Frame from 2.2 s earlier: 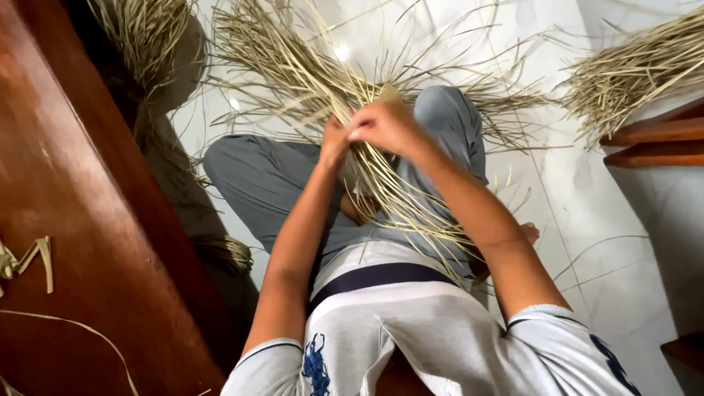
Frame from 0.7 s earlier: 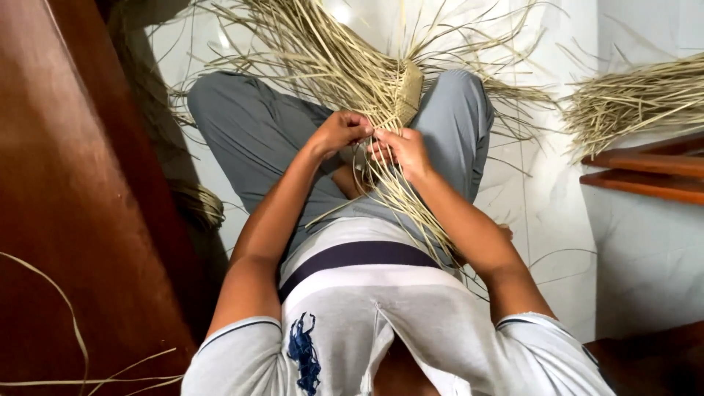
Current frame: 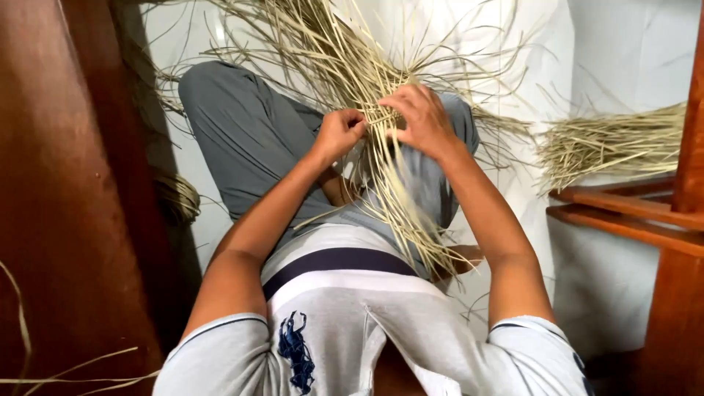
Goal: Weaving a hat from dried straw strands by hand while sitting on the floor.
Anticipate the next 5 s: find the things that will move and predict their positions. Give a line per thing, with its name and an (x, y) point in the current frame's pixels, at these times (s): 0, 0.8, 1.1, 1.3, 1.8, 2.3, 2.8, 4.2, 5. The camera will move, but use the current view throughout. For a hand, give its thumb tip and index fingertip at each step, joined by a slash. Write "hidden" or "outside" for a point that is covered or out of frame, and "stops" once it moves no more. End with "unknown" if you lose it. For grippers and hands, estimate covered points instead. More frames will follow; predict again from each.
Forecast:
left hand: (363, 127)/(366, 125) (372, 113)/(370, 109) (375, 115)/(375, 116) (369, 110)/(373, 110) (371, 110)/(373, 107) (376, 114)/(376, 115) (377, 117)/(377, 117) (381, 130)/(384, 125) (388, 120)/(385, 123)
right hand: (387, 131)/(379, 99) (373, 109)/(381, 108) (371, 109)/(379, 108) (383, 117)/(379, 112) (379, 119)/(379, 116) (384, 123)/(386, 120) (390, 119)/(387, 121) (383, 108)/(383, 110) (386, 109)/(392, 106)

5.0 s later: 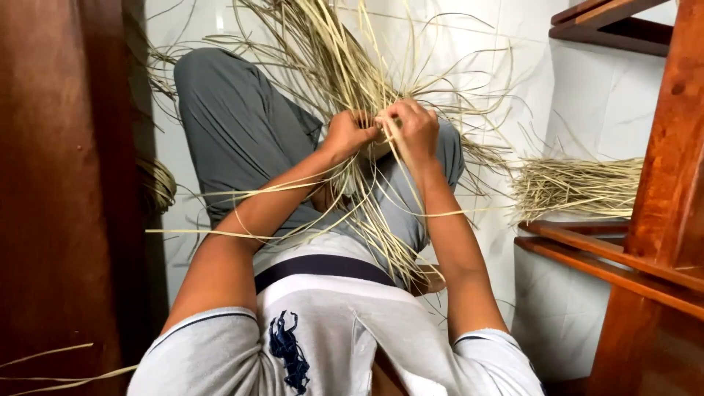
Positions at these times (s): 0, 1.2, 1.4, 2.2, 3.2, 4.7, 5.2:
left hand: (382, 128)/(378, 131) (365, 99)/(359, 105) (327, 61)/(325, 72) (374, 121)/(366, 116) (354, 128)/(350, 132) (364, 132)/(365, 132) (364, 131)/(367, 131)
right hand: (381, 118)/(387, 116) (364, 204)/(371, 182) (453, 203)/(457, 191) (387, 115)/(380, 110) (408, 116)/(404, 123) (385, 150)/(384, 123) (369, 124)/(374, 114)

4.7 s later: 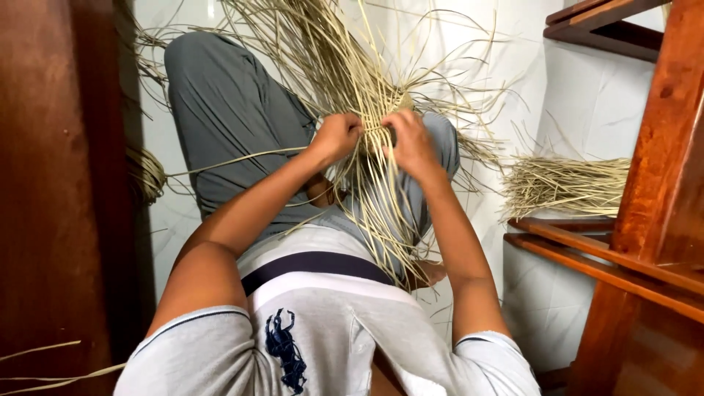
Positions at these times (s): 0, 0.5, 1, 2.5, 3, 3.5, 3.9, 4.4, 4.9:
left hand: (362, 131)/(363, 131) (362, 130)/(366, 130) (362, 129)/(366, 128) (369, 121)/(371, 117) (367, 118)/(367, 116) (368, 121)/(368, 119) stops
right hand: (383, 149)/(383, 123) (367, 123)/(373, 114) (365, 126)/(370, 118) (368, 118)/(372, 112) (370, 113)/(372, 109) (372, 118)/(372, 114) (372, 114)/(371, 109) (369, 117)/(369, 113) (374, 115)/(374, 119)

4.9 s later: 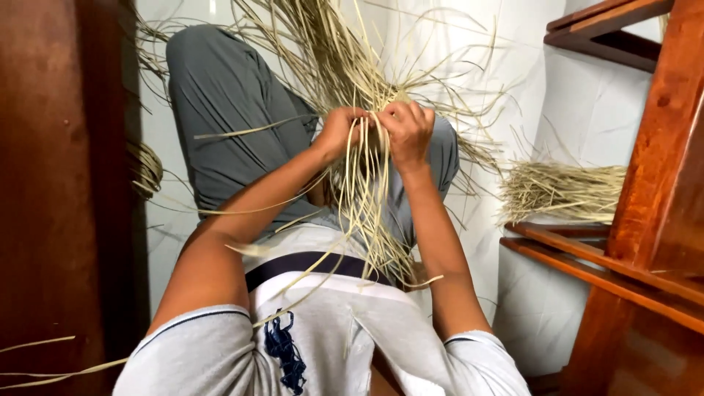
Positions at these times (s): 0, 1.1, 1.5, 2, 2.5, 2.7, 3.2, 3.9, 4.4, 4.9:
left hand: (370, 124)/(372, 121) (363, 119)/(362, 115) (373, 104)/(368, 112) (389, 103)/(387, 126) (356, 96)/(361, 86) (364, 98)/(369, 99) (299, 26)/(309, 36) (373, 123)/(366, 114) (375, 108)/(359, 94) (341, 117)/(339, 113)
right hand: (377, 114)/(378, 118) (377, 149)/(381, 145) (347, 143)/(346, 136) (335, 145)/(362, 107) (441, 192)/(469, 170) (462, 204)/(479, 186) (478, 220)/(528, 205) (378, 118)/(374, 108) (383, 124)/(384, 120) (405, 113)/(411, 98)

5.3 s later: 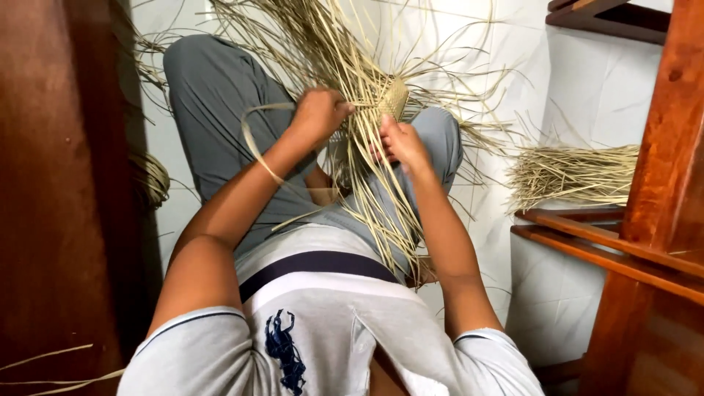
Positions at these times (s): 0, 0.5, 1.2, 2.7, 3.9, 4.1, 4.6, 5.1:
left hand: (353, 110)/(341, 109) (353, 127)/(354, 124) (356, 123)/(360, 127) (355, 114)/(361, 111) (362, 118)/(362, 113) (357, 115)/(358, 113) stops
right hand: (386, 115)/(376, 133) (367, 129)/(360, 132) (359, 124)/(361, 114) (360, 112)/(354, 108) (366, 112)/(369, 102) (365, 121)/(364, 122) (366, 125)/(364, 122) (371, 121)/(363, 120)

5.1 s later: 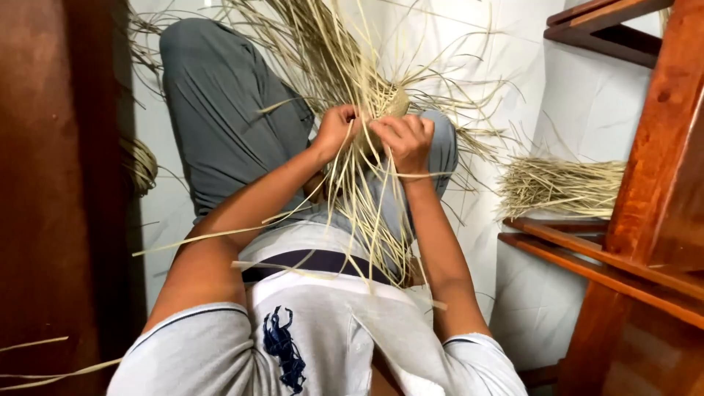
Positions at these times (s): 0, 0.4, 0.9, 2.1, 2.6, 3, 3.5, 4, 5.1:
partly woven straw hat with loose strands: (378, 112) (377, 114) (376, 116) (379, 115) (383, 118) (390, 121) (390, 121) (389, 126) (387, 121)
left hand: (362, 121)/(366, 122) (365, 119)/(368, 119) (371, 127)/(372, 126) (377, 126)/(372, 124) (375, 133)/(371, 133) (379, 131)/(376, 129) (375, 132)/(374, 118) (336, 71)/(338, 73) (371, 132)/(361, 127)
right hand: (379, 126)/(371, 125) (374, 128)/(375, 127) (373, 116)/(375, 113) (379, 110)/(389, 110) (382, 114)/(384, 118) (386, 127)/(392, 123) (374, 153)/(375, 138) (404, 199)/(425, 175) (388, 136)/(388, 133)

